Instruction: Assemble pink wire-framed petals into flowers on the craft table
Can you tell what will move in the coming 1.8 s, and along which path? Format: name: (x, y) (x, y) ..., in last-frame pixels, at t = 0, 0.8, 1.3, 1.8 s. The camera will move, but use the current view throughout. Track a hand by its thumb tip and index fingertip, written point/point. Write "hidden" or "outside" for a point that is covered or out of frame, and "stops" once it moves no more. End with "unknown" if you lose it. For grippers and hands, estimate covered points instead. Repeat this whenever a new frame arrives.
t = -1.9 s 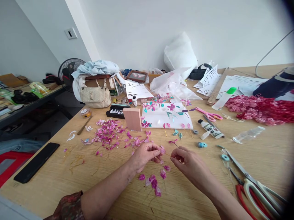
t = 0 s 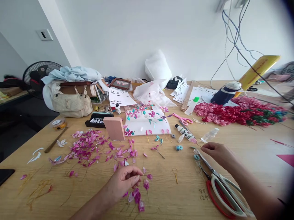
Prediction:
right hand: (201, 148)/(203, 153) (197, 147)/(197, 151) (197, 146)/(197, 151) (199, 145)/(197, 148)

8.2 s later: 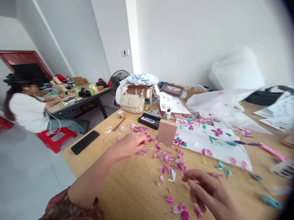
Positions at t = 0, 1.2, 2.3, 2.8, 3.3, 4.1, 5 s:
thin gold wire stem: hidden (199, 188) (119, 134) (102, 141) (118, 134) (238, 193) (226, 186)
left hand: (143, 144)/(143, 148) (201, 190)/(196, 189) (120, 133)/(120, 133) (104, 143)/(103, 141) (117, 137)/(117, 136) (244, 194)/(241, 195) (232, 191)/(226, 194)
right hand: (185, 175)/(179, 175) (195, 190)/(193, 186) unknown

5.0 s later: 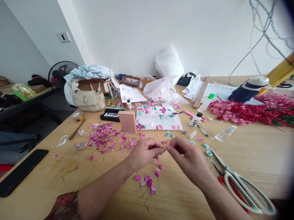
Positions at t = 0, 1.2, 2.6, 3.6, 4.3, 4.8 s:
pink wire-framed petal: hidden hidden hidden (159, 136) (160, 131) (158, 125)
thin gold wire stem: (165, 147) (148, 124) (158, 143) hidden hidden hidden
left hand: (167, 149)/(165, 153) (148, 127)/(148, 126) (159, 140)/(156, 140) (162, 136)/(158, 139) (161, 132)/(164, 129) (159, 125)/(158, 126)
right hand: (167, 146)/(171, 152) (144, 174)/(141, 178) unknown

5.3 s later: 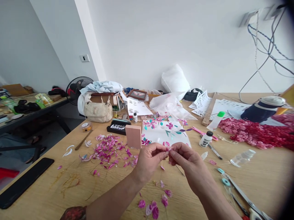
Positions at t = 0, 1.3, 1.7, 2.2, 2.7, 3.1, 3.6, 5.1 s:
pink wire-framed petal: (169, 149) (154, 152) (168, 149) (167, 145) (167, 145) (166, 145) (167, 146) (167, 153)
left hand: (170, 152)/(170, 151) (154, 154)/(152, 155) (166, 153)/(165, 154) (168, 146)/(165, 154) (162, 140)/(162, 151) (168, 145)/(163, 155) (166, 144)/(165, 153) (168, 149)/(164, 155)

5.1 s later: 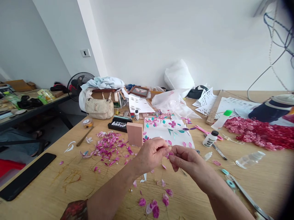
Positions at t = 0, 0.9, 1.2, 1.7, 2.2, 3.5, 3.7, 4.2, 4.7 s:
pink wire-framed petal: (170, 153) (169, 152) (168, 150) (169, 145) (170, 149) (169, 149) (167, 143) (169, 144) (173, 146)
looped gold thread: outside outside outside outside outside outside outside (185, 194) (185, 169)
left hand: (171, 149)/(166, 155) (169, 146)/(164, 155) (163, 139)/(166, 152) (162, 137)/(167, 148) (171, 146)/(167, 152) (169, 149)/(171, 150) (166, 144)/(167, 143) (169, 146)/(169, 143) (173, 147)/(173, 146)
right hand: (167, 155)/(171, 162) (168, 156)/(171, 162) (169, 152)/(173, 159) (170, 147)/(171, 152) (170, 151)/(170, 153) (172, 148)/(172, 149) (179, 167)/(180, 169) outside (184, 164)/(189, 170)

